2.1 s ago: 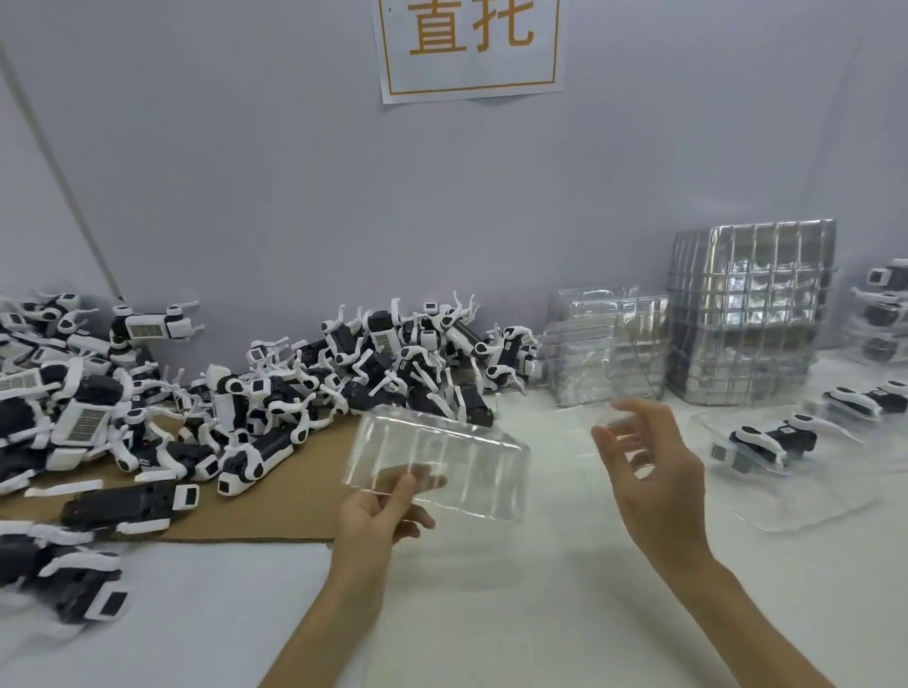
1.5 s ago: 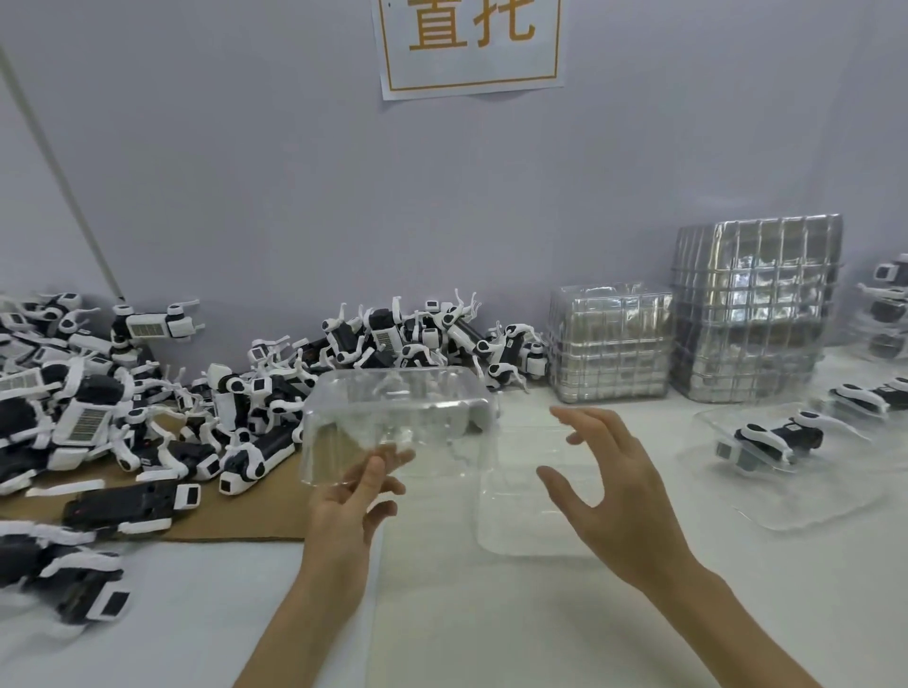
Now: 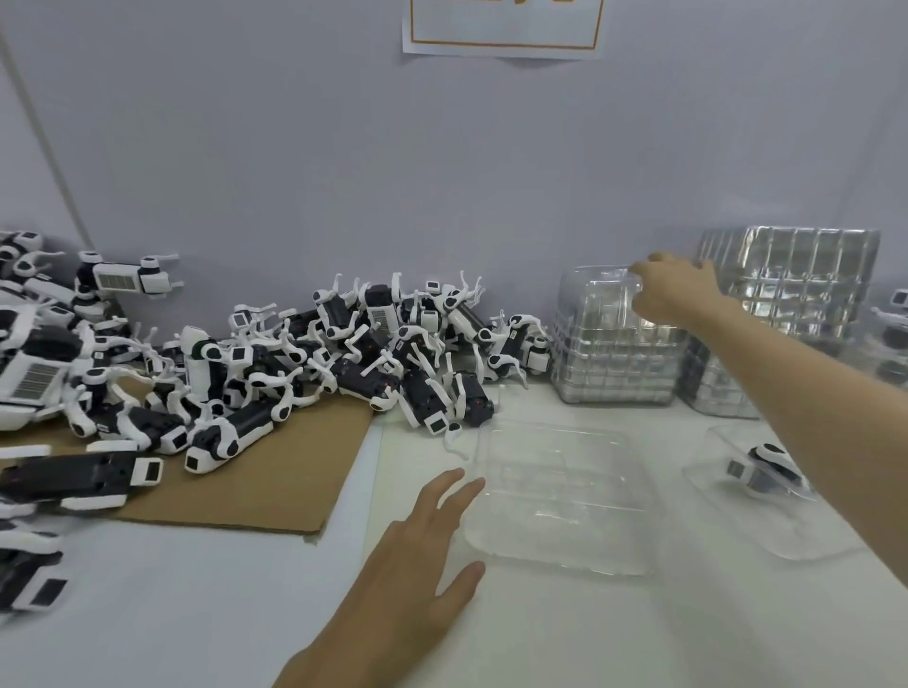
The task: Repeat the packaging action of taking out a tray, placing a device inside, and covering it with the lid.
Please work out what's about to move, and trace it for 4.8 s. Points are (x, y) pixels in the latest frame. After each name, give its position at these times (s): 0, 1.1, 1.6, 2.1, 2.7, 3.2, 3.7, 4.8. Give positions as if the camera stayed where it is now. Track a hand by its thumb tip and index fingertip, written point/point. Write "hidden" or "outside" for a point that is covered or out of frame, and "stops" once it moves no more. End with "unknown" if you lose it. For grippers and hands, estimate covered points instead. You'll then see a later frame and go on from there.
clear plastic tray: (560, 496) (481, 502) (468, 490) (471, 497) (476, 495) (523, 547) stops
black and white robot dog toy: (472, 399) (472, 399) (472, 399) (466, 403) (592, 408) (563, 414) (584, 396) (531, 480)
left hand: (485, 568)/(488, 487) (378, 460)/(388, 469) (392, 457)/(379, 460) (380, 455)/(386, 461) (397, 462)/(383, 447) (412, 464)/(377, 525) (468, 541)/(483, 521) (465, 530)/(471, 484)
right hand: (644, 297)/(634, 269) (484, 570)/(451, 533) (532, 374)/(525, 372) (486, 409)/(496, 415) (620, 429)/(617, 416) (582, 433)/(589, 417) (624, 411)/(626, 398) (576, 482)/(554, 461)

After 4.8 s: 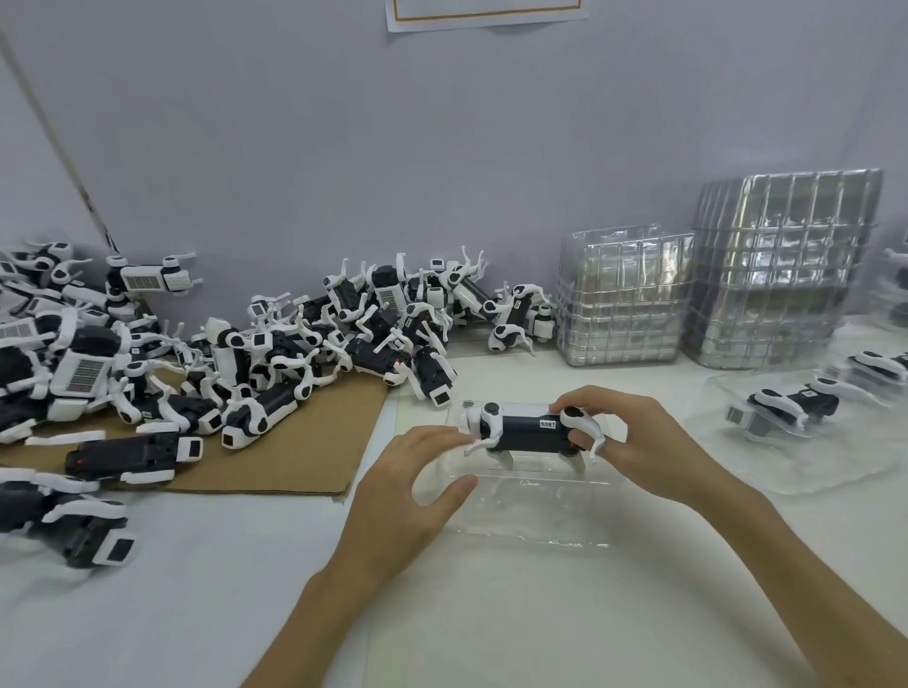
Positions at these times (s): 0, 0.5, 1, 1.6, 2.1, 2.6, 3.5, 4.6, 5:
clear plastic tray: (528, 485) (532, 486) (536, 483) (534, 482) (502, 442) (490, 440) (500, 428) (457, 417) (466, 418)
black and white robot dog toy: (531, 431) (532, 449) (533, 449) (531, 449) (503, 431) (488, 429) (498, 428) (462, 406) (473, 410)
left hand: (473, 479)/(477, 439) (477, 479)/(485, 467) (475, 478)/(479, 451) (470, 463)/(483, 461) (457, 451)/(416, 402) (466, 474)/(425, 424) (490, 487)/(441, 415) (454, 452)/(399, 419) (463, 461)/(409, 417)
right hand: (576, 433)/(554, 415) (576, 447)/(553, 423) (584, 430)/(569, 403) (577, 429)/(572, 438) (553, 423)/(560, 358) (539, 435)/(544, 395) (518, 523)/(480, 466) (520, 459)/(511, 443) (521, 506)/(474, 450)

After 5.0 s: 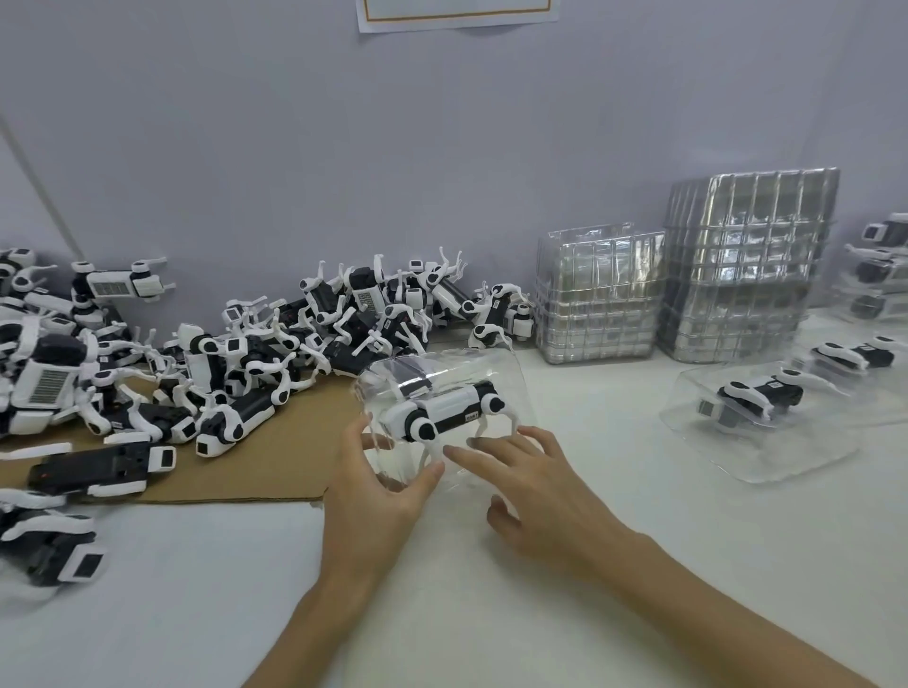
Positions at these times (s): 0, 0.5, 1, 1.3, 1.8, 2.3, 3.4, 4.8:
clear plastic tray: (603, 252) (603, 252) (603, 252) (603, 252) (603, 252) (603, 252) (603, 252) (592, 218)
clear plastic tray: (443, 418) (471, 424) (447, 419) (465, 458) (513, 458) (614, 435) (676, 417) (676, 417)
black and white robot dog toy: (448, 410) (474, 421) (453, 409) (468, 441) (514, 438) (611, 414) (675, 393) (675, 393)
left hand: (441, 461)/(386, 420) (467, 480)/(404, 404) (441, 457)/(363, 399) (420, 440)/(398, 412) (427, 449)/(424, 431) (417, 461)/(412, 436) (421, 464)/(418, 438) (453, 501)/(460, 472)
right hand: (500, 504)/(452, 450) (491, 506)/(470, 472) (482, 484)/(460, 456) (483, 475)/(463, 439) (494, 448)/(486, 437) (587, 397)/(582, 380) (602, 413)/(586, 417) (573, 249)/(572, 186)

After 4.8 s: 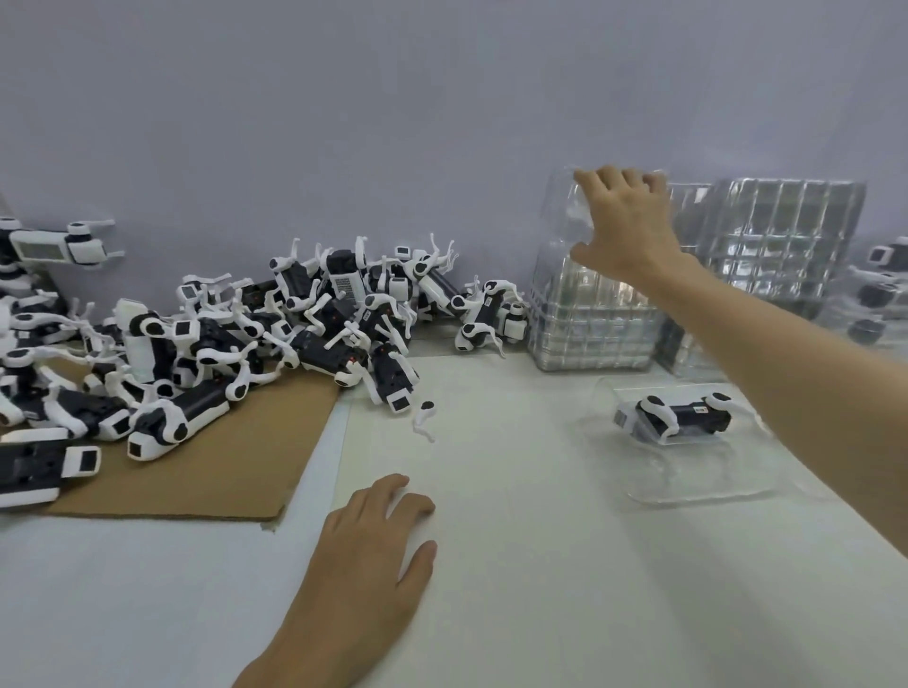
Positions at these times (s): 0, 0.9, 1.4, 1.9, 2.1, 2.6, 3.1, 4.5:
clear plastic tray: (610, 213) (414, 437) (413, 423) (409, 421) (407, 420) (407, 417) (404, 418) (563, 289)
clear plastic tray: (610, 218) (413, 438) (411, 423) (408, 422) (405, 422) (404, 420) (403, 421) (373, 398)
left hand: (431, 530)/(442, 495) (390, 470)/(399, 469) (413, 476)/(437, 468) (404, 481)/(417, 477) (406, 484)/(417, 477) (417, 477)/(450, 471) (420, 493)/(425, 483) (350, 448)/(375, 451)
right hand: (580, 246)/(585, 176) (446, 471)/(451, 424) (451, 460)/(455, 431) (421, 489)/(433, 452) (424, 488)/(432, 468) (422, 492)/(434, 469) (414, 500)/(424, 473) (555, 367)/(564, 312)

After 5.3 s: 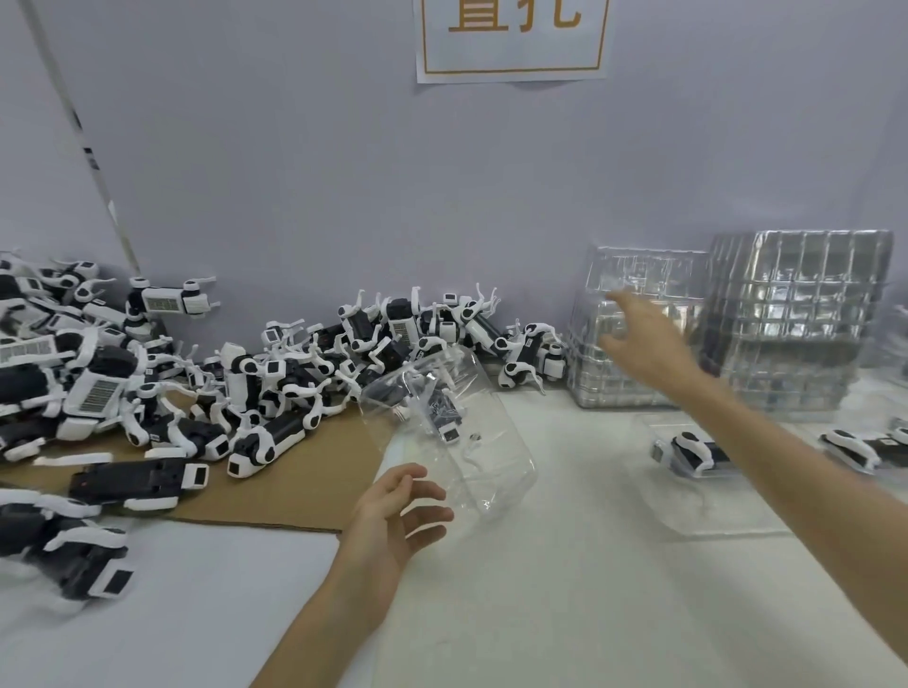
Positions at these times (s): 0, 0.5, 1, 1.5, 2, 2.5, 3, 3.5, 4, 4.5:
clear plastic tray: (451, 433) (446, 437) (505, 513) (495, 488) (493, 541) (496, 551) (494, 552) (495, 564) stops
black and white robot dog toy: (441, 409) (441, 409) (441, 409) (441, 409) (441, 409) (436, 408) (426, 403) (402, 443) (448, 445) (522, 471)
left hand: (411, 479)/(426, 475) (427, 492)/(438, 507) (455, 493)/(469, 498) (390, 440)/(402, 449) (421, 483)/(431, 486) (424, 482)/(436, 486) (419, 477)/(431, 478) (412, 454)/(400, 412) (393, 458)/(399, 438) (426, 489)/(439, 473)
right hand: (604, 336)/(606, 295) (532, 465)/(533, 441) (552, 442)/(548, 422) (554, 451)/(549, 453) (562, 432)/(543, 447) (431, 434)/(454, 384) (439, 370)/(445, 388) (391, 388)/(376, 384) (472, 473)/(461, 412) (538, 459)/(523, 450)

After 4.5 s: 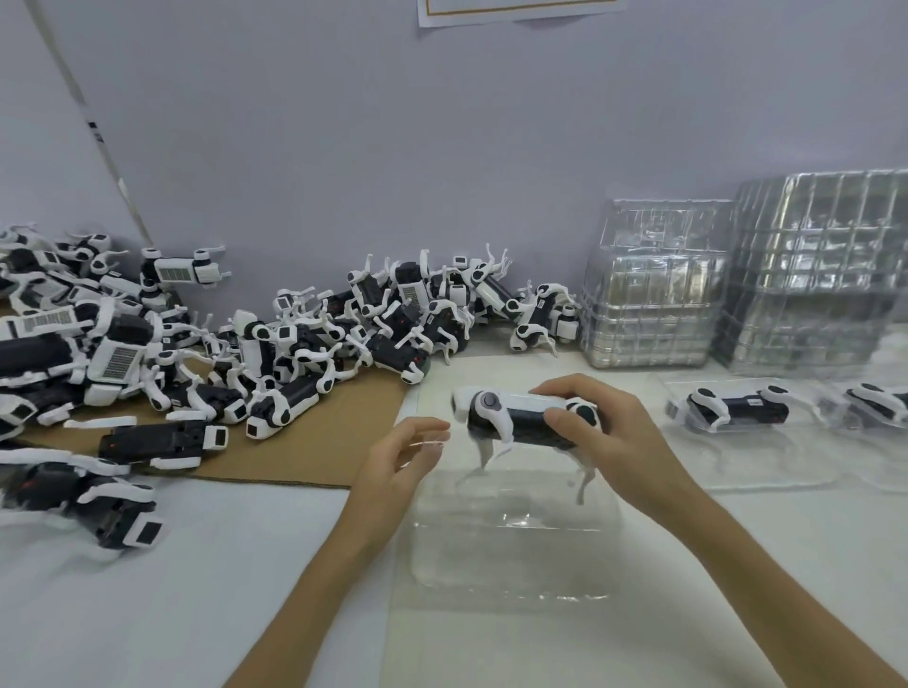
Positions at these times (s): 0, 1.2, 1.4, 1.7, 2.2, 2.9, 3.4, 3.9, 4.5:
clear plastic tray: (516, 525) (513, 521) (513, 519) (508, 504) (488, 447) (484, 430) (491, 439) (507, 443) (524, 463)
black and white robot dog toy: (528, 421) (514, 474) (512, 476) (509, 469) (485, 437) (482, 422) (491, 426) (504, 427) (525, 436)
left hand: (436, 446)/(448, 430) (432, 451)/(454, 456) (441, 450)/(460, 463) (470, 469)/(460, 448) (434, 418)/(421, 392) (469, 469)/(423, 380) (473, 473)/(417, 384) (455, 444)/(439, 403) (464, 458)/(452, 414)
right hand: (547, 414)/(532, 404) (519, 470)/(504, 443) (521, 453)/(522, 444) (540, 425)/(553, 407) (529, 432)/(545, 370) (537, 421)/(537, 377) (536, 434)/(540, 382) (550, 407)/(552, 413) (533, 438)/(518, 400)

